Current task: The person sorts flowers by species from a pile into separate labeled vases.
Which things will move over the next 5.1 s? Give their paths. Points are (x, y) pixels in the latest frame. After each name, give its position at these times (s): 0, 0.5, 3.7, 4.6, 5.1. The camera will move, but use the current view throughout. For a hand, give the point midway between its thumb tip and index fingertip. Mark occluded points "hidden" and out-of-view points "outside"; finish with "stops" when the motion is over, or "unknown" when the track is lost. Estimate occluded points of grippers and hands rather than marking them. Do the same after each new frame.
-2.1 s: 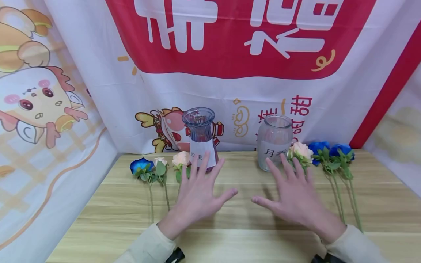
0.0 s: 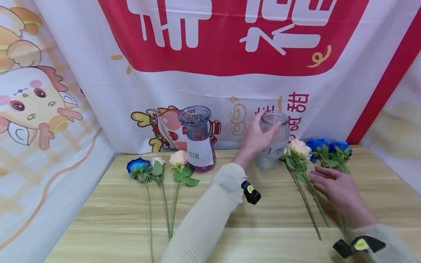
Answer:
peach rose with green stem: (304, 172) (304, 172) hidden (335, 100) (314, 91)

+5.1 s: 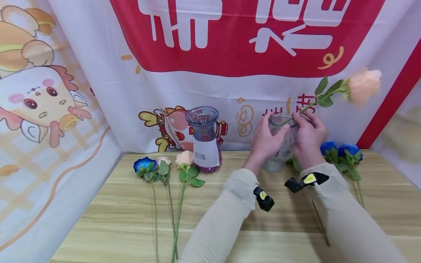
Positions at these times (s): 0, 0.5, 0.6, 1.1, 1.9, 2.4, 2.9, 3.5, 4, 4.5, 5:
peach rose with green stem: (332, 93) (322, 89) (323, 89) (323, 93) (316, 89) (313, 92) (317, 95) (292, 108) stops
right hand: (293, 109) (294, 109) (295, 109) (297, 108) (293, 109) (290, 114) (292, 114) (293, 115) (307, 124) (314, 151) (309, 173)

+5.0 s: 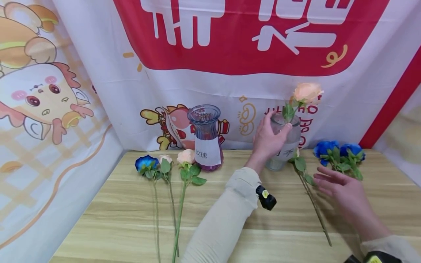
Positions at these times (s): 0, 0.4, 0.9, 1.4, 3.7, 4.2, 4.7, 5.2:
peach rose with dark stem: (305, 180) (305, 180) (305, 180) (309, 174) (375, 124) (375, 102) (347, 97) (328, 94)
right hand: (310, 172) (308, 181) (307, 183) (305, 178) (342, 119) (335, 107) (313, 105) (296, 112)

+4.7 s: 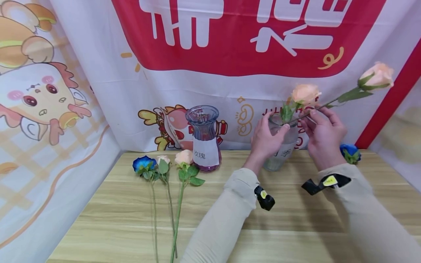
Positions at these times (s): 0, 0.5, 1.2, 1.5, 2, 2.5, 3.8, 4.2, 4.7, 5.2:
peach rose with dark stem: (343, 98) (325, 95) (307, 110) stops
left hand: (276, 117) (276, 117) (276, 117) (276, 117) (276, 117) (270, 118) (181, 171) (179, 178) (181, 184) (183, 185)
right hand: (311, 106) (294, 112) (299, 127) (299, 134) (294, 137) stops

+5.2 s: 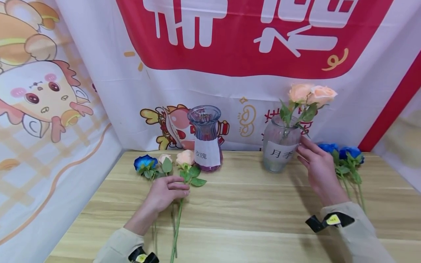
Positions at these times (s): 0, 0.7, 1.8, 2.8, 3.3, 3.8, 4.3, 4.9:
peach rose with green stem: (185, 183) (185, 182) (183, 176) (180, 132) (188, 127) (196, 120) (205, 112) (224, 103)
left hand: (184, 185) (179, 188) (181, 181) (195, 138) (204, 126) (217, 118) (227, 111) (243, 107)

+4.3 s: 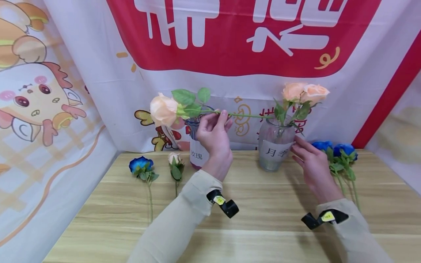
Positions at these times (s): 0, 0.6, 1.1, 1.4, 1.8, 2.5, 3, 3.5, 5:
peach rose with green stem: (199, 112) (218, 103) (230, 97) (237, 94) (247, 90) (263, 102) stops
left hand: (221, 110) (237, 107) (246, 103) (251, 103) (258, 105) (263, 111) (255, 119) (232, 140) (172, 181)

